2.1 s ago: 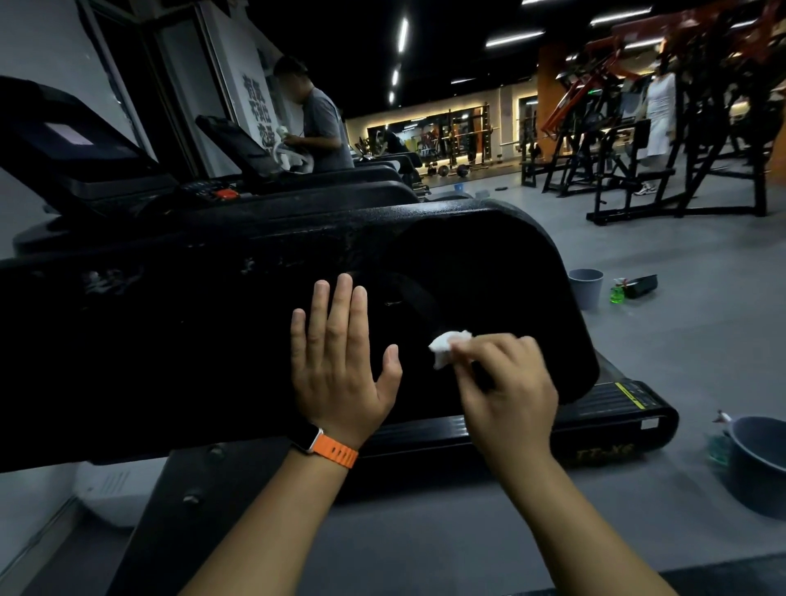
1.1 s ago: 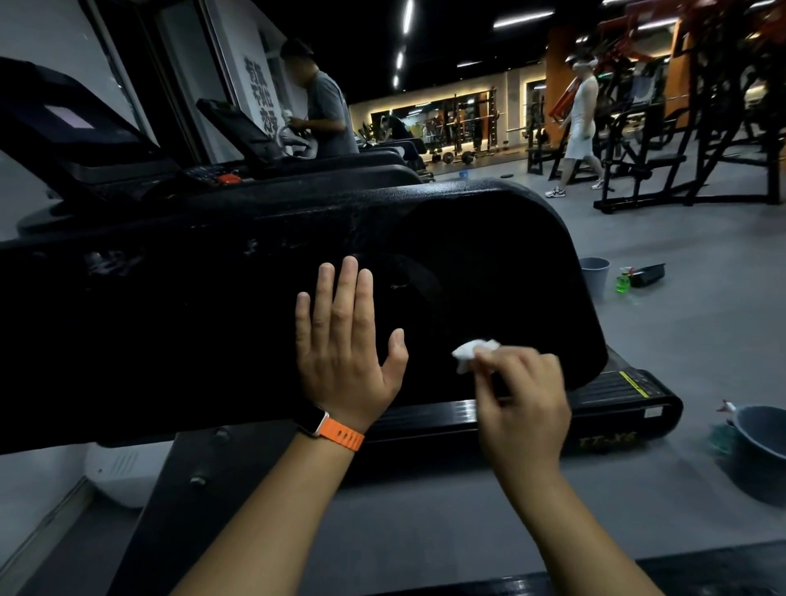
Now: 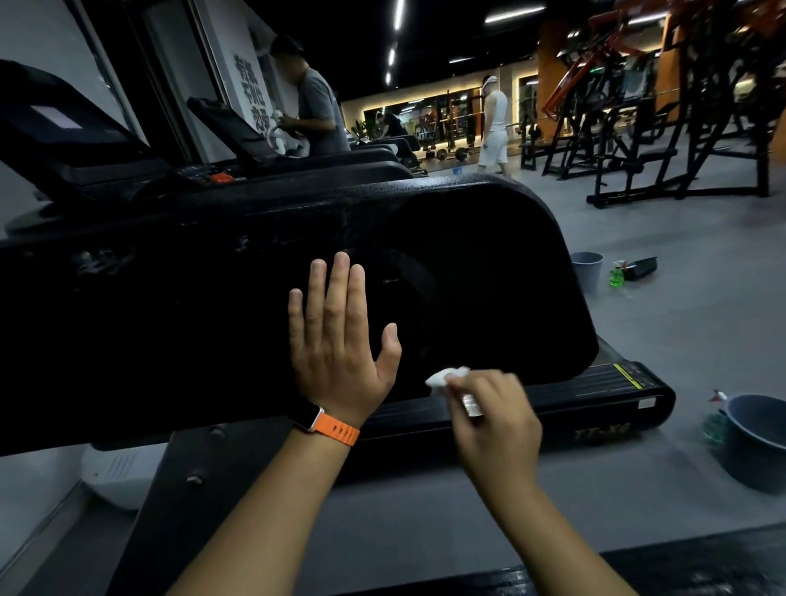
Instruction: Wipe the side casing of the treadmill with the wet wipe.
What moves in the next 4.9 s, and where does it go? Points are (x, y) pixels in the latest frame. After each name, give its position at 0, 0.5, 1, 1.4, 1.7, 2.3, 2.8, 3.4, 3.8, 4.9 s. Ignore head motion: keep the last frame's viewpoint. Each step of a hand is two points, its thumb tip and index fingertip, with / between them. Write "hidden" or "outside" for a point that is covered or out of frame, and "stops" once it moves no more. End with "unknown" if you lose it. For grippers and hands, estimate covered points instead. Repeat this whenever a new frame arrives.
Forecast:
white wet wipe: (448, 380) (484, 334) (476, 303) (463, 338) (460, 367) (514, 347) (499, 311) (561, 262) (515, 311) (534, 362)
right hand: (457, 385)/(453, 382) (492, 344)/(493, 342) (489, 310)/(489, 303) (475, 348)/(471, 342) (468, 375)/(466, 372) (520, 356)/(519, 356) (508, 319)/(507, 315) (564, 275)/(565, 266) (525, 321)/(521, 315) (540, 374)/(539, 369)

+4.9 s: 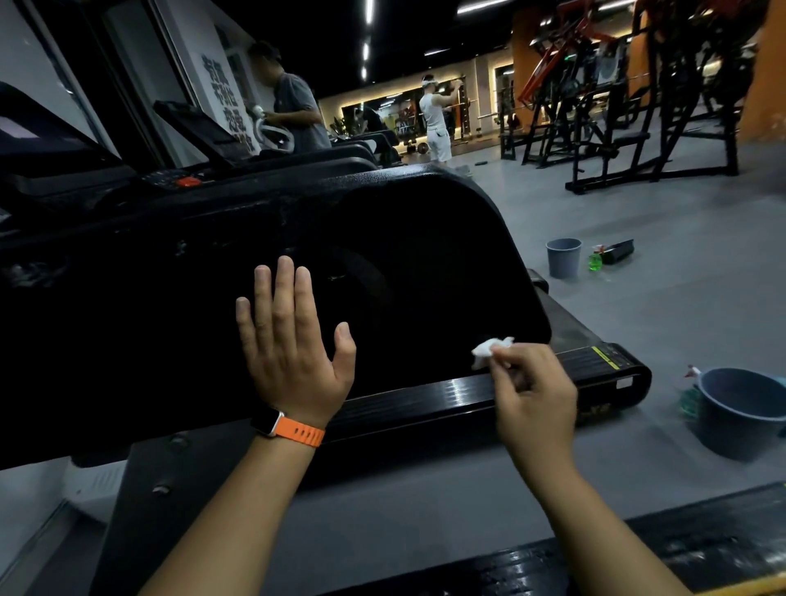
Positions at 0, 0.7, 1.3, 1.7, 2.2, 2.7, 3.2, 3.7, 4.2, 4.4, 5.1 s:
white wet wipe: (490, 350) (528, 343) (523, 305) (469, 310) (476, 269) (487, 227) (392, 267) (397, 209) (288, 225) (287, 229) (360, 209)
left hand: (334, 315)/(290, 270) (334, 316)/(289, 269) (335, 317)/(291, 270) (335, 317)/(290, 271) (335, 318)/(292, 271) (335, 318)/(291, 270) (337, 318)/(294, 271) (336, 325)/(295, 273) (250, 321)/(205, 273) (252, 323)/(206, 275) (258, 331)/(215, 283)
right hand: (497, 361)/(494, 356) (529, 352)/(528, 347) (527, 316)/(525, 311) (475, 317)/(475, 312) (481, 279)/(479, 274) (499, 236)/(501, 233) (413, 274)/(401, 259) (412, 216)/(409, 209) (312, 234)/(298, 218) (302, 244)/(296, 232) (379, 225)/(370, 202)

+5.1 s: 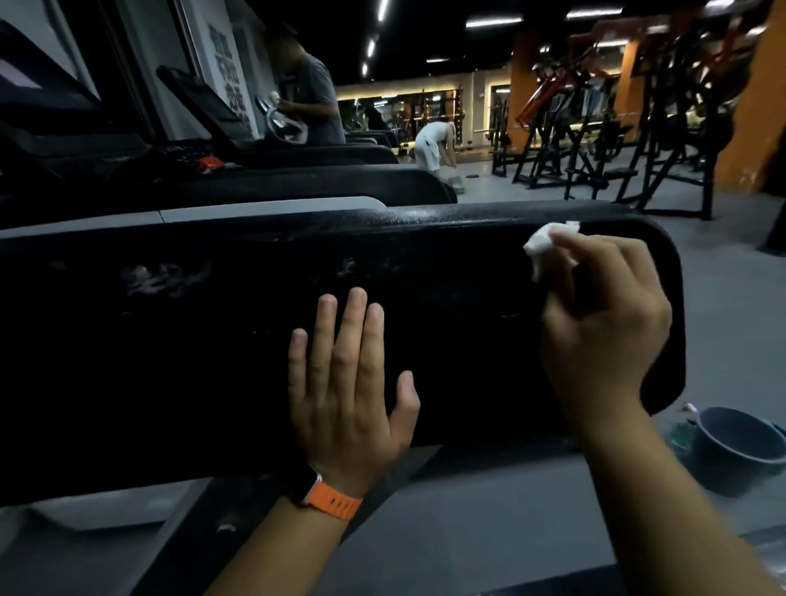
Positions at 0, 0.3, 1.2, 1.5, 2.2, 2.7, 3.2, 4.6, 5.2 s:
white wet wipe: (548, 242) (477, 265) (439, 326) (457, 303) (499, 345) (521, 327) (448, 346) (471, 395) (509, 387)
right hand: (570, 263)/(564, 237) (502, 279)/(486, 260) (463, 328)/(452, 322) (482, 305)/(466, 294) (523, 346)/(510, 340) (544, 335)/(534, 327) (467, 341)/(461, 339) (492, 395)/(486, 392) (535, 384)/(526, 384)

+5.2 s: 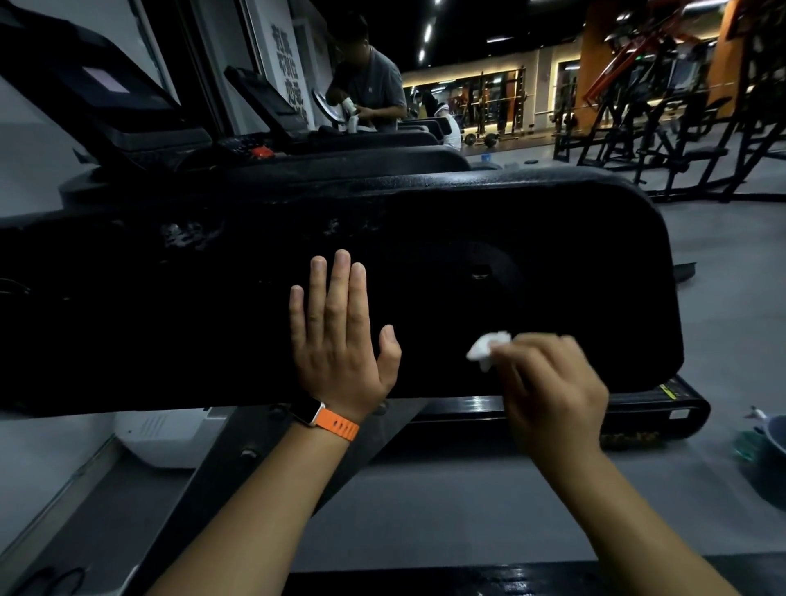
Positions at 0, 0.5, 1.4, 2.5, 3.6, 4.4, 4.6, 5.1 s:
white wet wipe: (488, 348) (482, 254) (433, 223) (374, 210) (291, 227) (212, 224) (127, 242) (147, 253)
left hand: (380, 317)/(348, 262) (379, 315)/(346, 260) (314, 322)/(281, 265) (275, 321)/(244, 267) (160, 327)/(119, 278) (147, 330)/(105, 282) stops
right hand: (511, 346)/(504, 346) (498, 264)/(500, 252) (442, 228)/(450, 222) (386, 225)/(382, 219) (299, 228)/(298, 216) (218, 223)/(226, 225) (135, 243)/(131, 238) (153, 252)/(158, 244)

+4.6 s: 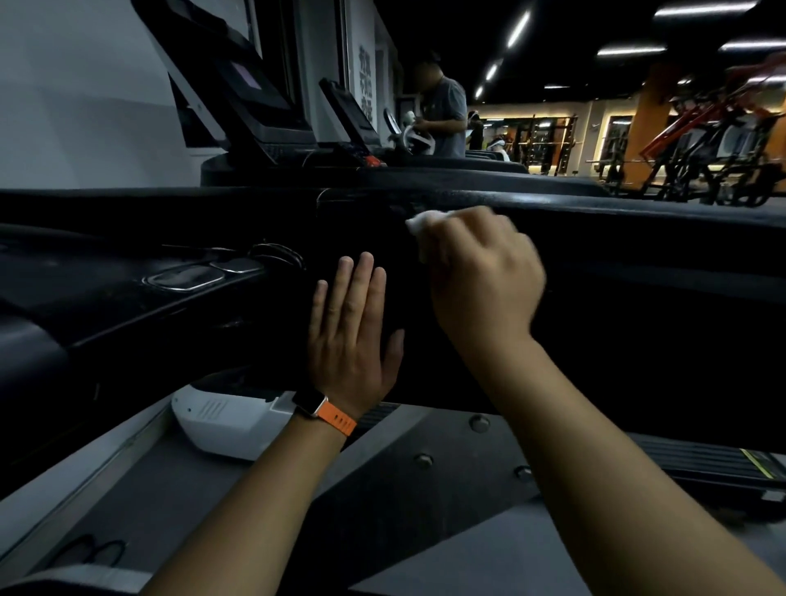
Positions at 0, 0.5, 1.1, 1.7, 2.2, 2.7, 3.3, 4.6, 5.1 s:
white wet wipe: (426, 227) (439, 241) (551, 221) (485, 217) (422, 210) (370, 239) (334, 272) (388, 326) (438, 276)
left hand: (397, 317)/(372, 265) (396, 318)/(373, 265) (394, 318)/(372, 266) (382, 326)/(357, 276) (375, 328)/(349, 278) (343, 344)/(314, 297) (342, 345)/(312, 298) (342, 347)/(314, 300) (367, 343)/(327, 293)
right hand: (434, 229)/(431, 224) (451, 241)/(449, 234) (483, 308)/(533, 239) (462, 304)/(483, 233) (410, 311)/(423, 230) (377, 343)/(370, 263) (363, 348)/(336, 281) (416, 400)/(396, 335) (443, 366)/(441, 295)

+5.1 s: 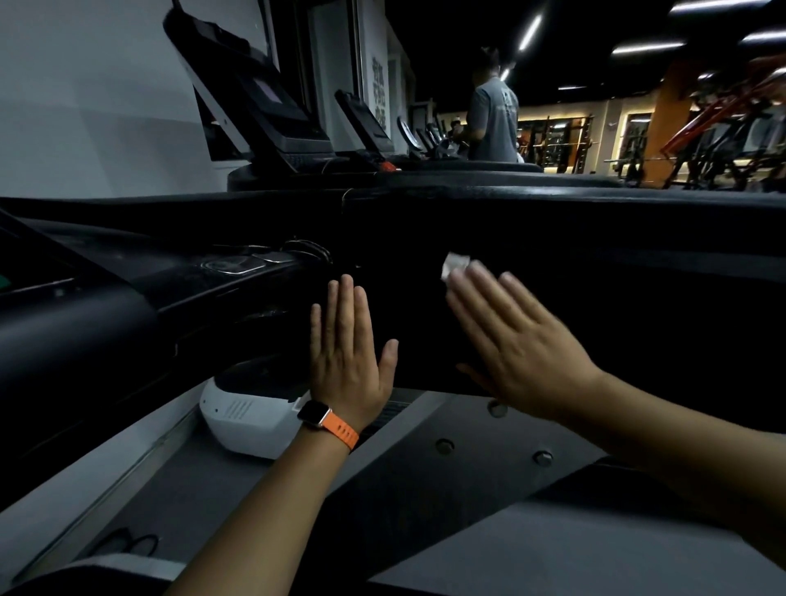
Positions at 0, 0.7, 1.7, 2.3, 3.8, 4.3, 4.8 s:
white wet wipe: (454, 267) (482, 327) (581, 287) (628, 293) (745, 294) (670, 336) (623, 389)
left hand: (389, 332)/(351, 286) (437, 325)/(402, 275) (484, 323)/(454, 272) (504, 322)/(473, 269) (582, 335)/(560, 278) (575, 351)/(560, 296) (572, 352)/(559, 297)
right hand: (461, 352)/(458, 284) (496, 398)/(488, 333) (583, 355)/(594, 292) (625, 360)/(640, 296) (691, 366)/(754, 305) (641, 410)/(675, 351) (627, 452)/(635, 395)

